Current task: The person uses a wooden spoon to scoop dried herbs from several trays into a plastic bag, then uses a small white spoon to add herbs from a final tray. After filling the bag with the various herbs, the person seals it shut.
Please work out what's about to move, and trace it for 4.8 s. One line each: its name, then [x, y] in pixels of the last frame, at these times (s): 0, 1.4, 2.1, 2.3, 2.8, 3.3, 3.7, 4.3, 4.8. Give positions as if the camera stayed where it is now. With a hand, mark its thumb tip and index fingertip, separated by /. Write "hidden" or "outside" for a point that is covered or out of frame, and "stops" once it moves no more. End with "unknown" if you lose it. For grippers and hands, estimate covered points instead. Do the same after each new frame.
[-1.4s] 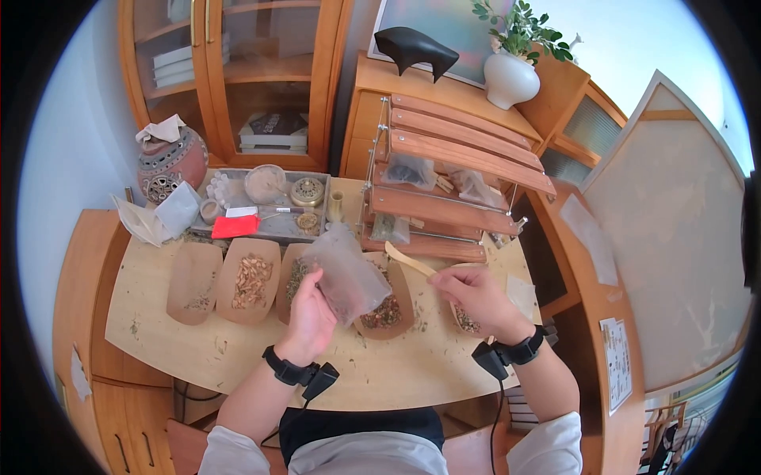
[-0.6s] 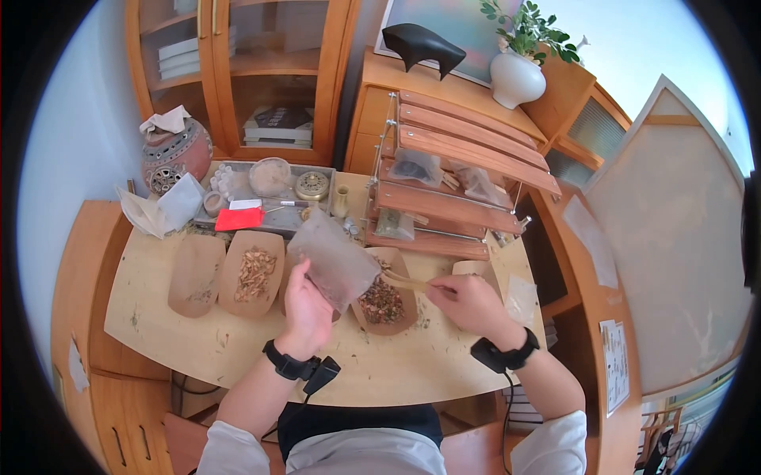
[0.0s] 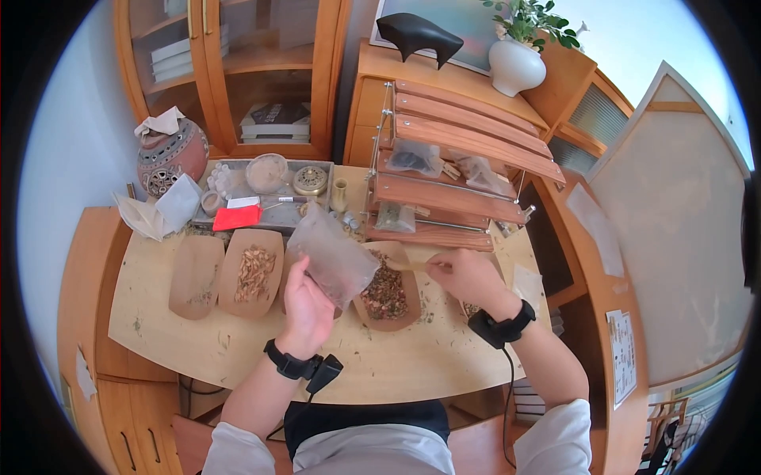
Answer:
translucent herb pouch: [333, 258] [333, 258] [352, 265] [360, 268] [340, 258] [339, 259] [337, 258] [352, 266] [356, 268]
wooden tongs: [410, 266] [391, 283] [402, 245] [388, 260] [414, 290] [393, 289] [391, 287] [405, 247] [398, 258]
left hand: [305, 256]/[324, 242] [307, 255]/[328, 242] [323, 259]/[343, 248] [327, 259]/[350, 250] [312, 257]/[332, 245] [312, 256]/[332, 244] [311, 256]/[330, 244] [324, 259]/[343, 247] [325, 260]/[347, 249]
right hand: [434, 269]/[434, 269] [407, 291]/[407, 288] [434, 260]/[425, 265] [420, 270]/[418, 272] [442, 296]/[445, 299] [409, 292]/[413, 299] [408, 292]/[406, 293] [437, 263]/[431, 265] [432, 276]/[435, 265]

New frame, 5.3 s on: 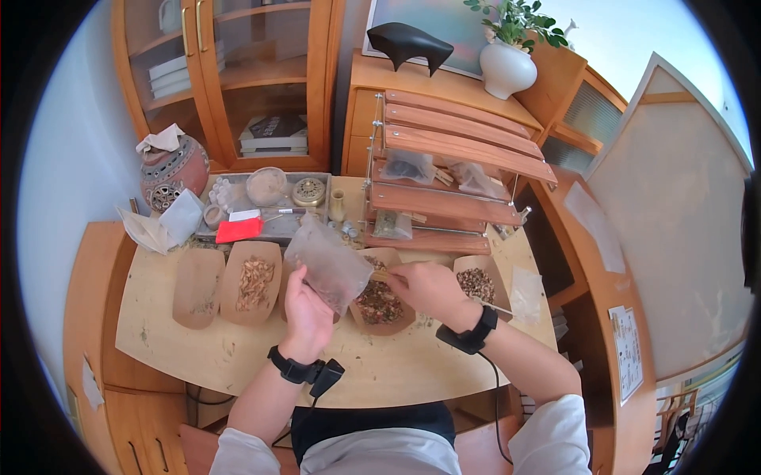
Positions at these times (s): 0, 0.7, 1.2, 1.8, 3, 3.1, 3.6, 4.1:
wooden tongs: [384, 277] [401, 280] [387, 291] [395, 281] [404, 293] [411, 295] [403, 285] [406, 287]
right hand: [395, 282]/[398, 279] [426, 283]/[429, 284] [403, 295]/[406, 295] [417, 291]/[414, 291] [427, 302]/[429, 303] [433, 305]/[433, 302] [424, 286]/[424, 282] [432, 290]/[431, 288]

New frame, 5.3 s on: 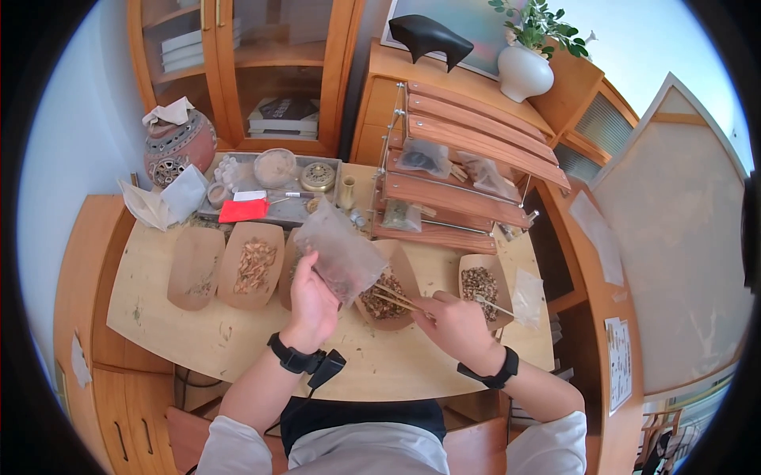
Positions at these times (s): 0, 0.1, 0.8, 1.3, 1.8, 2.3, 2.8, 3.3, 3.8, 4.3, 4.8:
translucent herb pouch: [341, 252] [341, 251] [341, 252] [354, 259] [362, 264] [344, 252] [340, 253] [338, 253] [359, 261] [353, 259] [335, 251]
wooden tongs: [397, 298] [398, 294] [400, 276] [420, 251] [409, 258] [413, 289] [391, 290] [400, 279] [408, 248] [417, 256] [397, 275]
left hand: [315, 250]/[335, 238] [315, 250]/[333, 238] [315, 250]/[334, 237] [325, 252]/[344, 242] [332, 254]/[351, 244] [315, 251]/[335, 240] [314, 250]/[333, 238] [313, 249]/[331, 237] [328, 253]/[348, 243] [322, 252]/[340, 240] [310, 250]/[329, 236]
right hand: [420, 316]/[419, 307] [417, 309]/[418, 301] [417, 285]/[416, 281] [451, 268]/[445, 267] [446, 273]/[440, 270] [437, 296]/[439, 304] [406, 300]/[413, 305] [417, 289]/[415, 283] [441, 265]/[435, 262] [451, 274]/[449, 268] [416, 276]/[415, 274]

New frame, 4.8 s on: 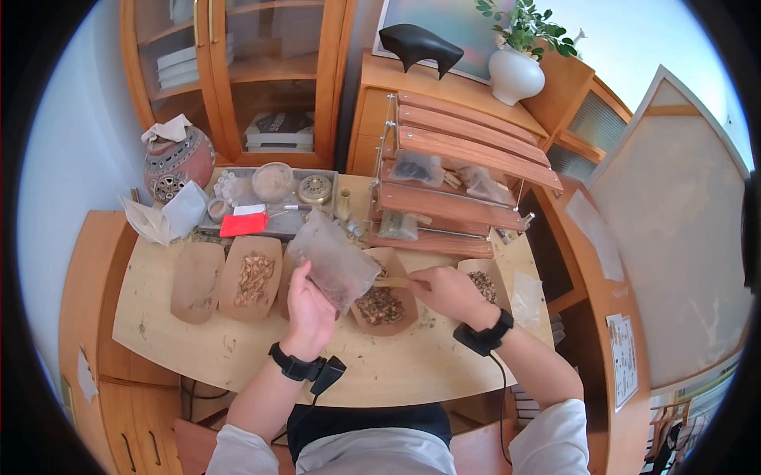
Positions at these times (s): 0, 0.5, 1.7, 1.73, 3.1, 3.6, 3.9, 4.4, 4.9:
translucent herb pouch: [333, 261] [334, 261] hidden hidden [328, 260] [352, 272] [356, 273] [340, 264] [368, 324]
wooden tongs: [395, 283] [392, 290] [393, 259] [392, 260] [390, 283] [393, 255] [402, 265] [398, 308] [400, 308]
right hand: [413, 283]/[412, 281] [413, 293]/[414, 296] [427, 272]/[422, 270] [425, 274]/[422, 271] [417, 293]/[409, 297] [426, 273]/[420, 275] [434, 283]/[435, 273] [416, 334]/[416, 308] [438, 364]/[450, 329]

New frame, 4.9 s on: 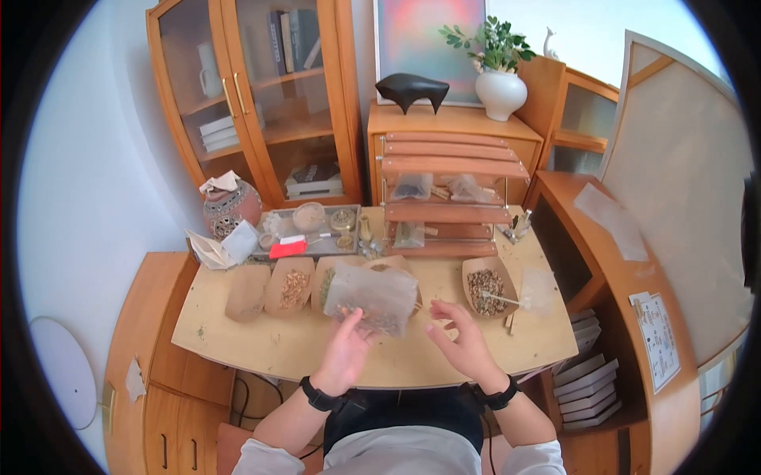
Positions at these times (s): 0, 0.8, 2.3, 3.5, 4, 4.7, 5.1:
translucent herb pouch: [371, 298] [399, 360] [400, 358] [397, 356] [393, 360] [393, 354] [388, 356]
wooden clothespin: [508, 321] [508, 321] [508, 321] [508, 321] [509, 320] [504, 334] [438, 353]
left hand: [360, 314]/[360, 302] [384, 369]/[380, 356] [383, 362]/[379, 354] [397, 352]/[391, 343] stops
right hand: [428, 330]/[438, 302] [421, 361]/[416, 355] [417, 359]/[418, 353] [454, 367]/[452, 352] [508, 327]/[521, 326] [510, 342]/[504, 337] [428, 365]/[427, 359]

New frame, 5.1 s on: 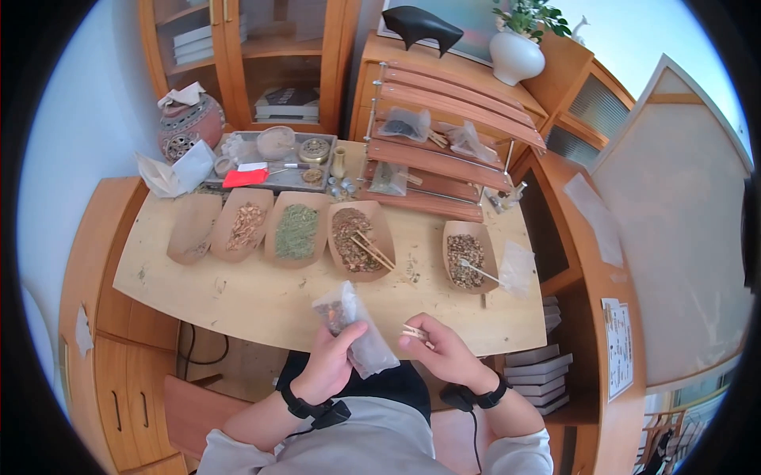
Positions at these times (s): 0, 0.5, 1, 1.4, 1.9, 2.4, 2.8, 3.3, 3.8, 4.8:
translucent herb pouch: [356, 330] [353, 332] [355, 338] [357, 342] [360, 339] [362, 321] [442, 201] [435, 189] stops
wooden clothespin: [415, 332] [401, 327] [397, 334] [393, 339] [395, 333] [396, 313] [469, 198] [465, 193] stops
small clear plastic bag: [517, 267] [517, 267] [517, 267] [517, 267] [517, 267] [517, 267] [517, 267] [517, 267] [516, 268] [561, 272]
left hand: [362, 323]/[361, 306] [363, 330]/[359, 313] [367, 337]/[360, 317] [368, 342]/[362, 325] [369, 345]/[364, 319] [369, 331]/[363, 308] [335, 325]/[328, 312] [338, 328]/[333, 316] [336, 329]/[331, 316] [346, 332]/[343, 316]
right hand: [402, 345]/[400, 337] [404, 330]/[396, 324] [406, 339]/[406, 337] [398, 344]/[397, 341] [399, 341]/[395, 342] [391, 339]/[387, 337] [449, 203]/[445, 206] [433, 209]/[447, 189] [515, 262]/[521, 248] [565, 278]/[562, 281]

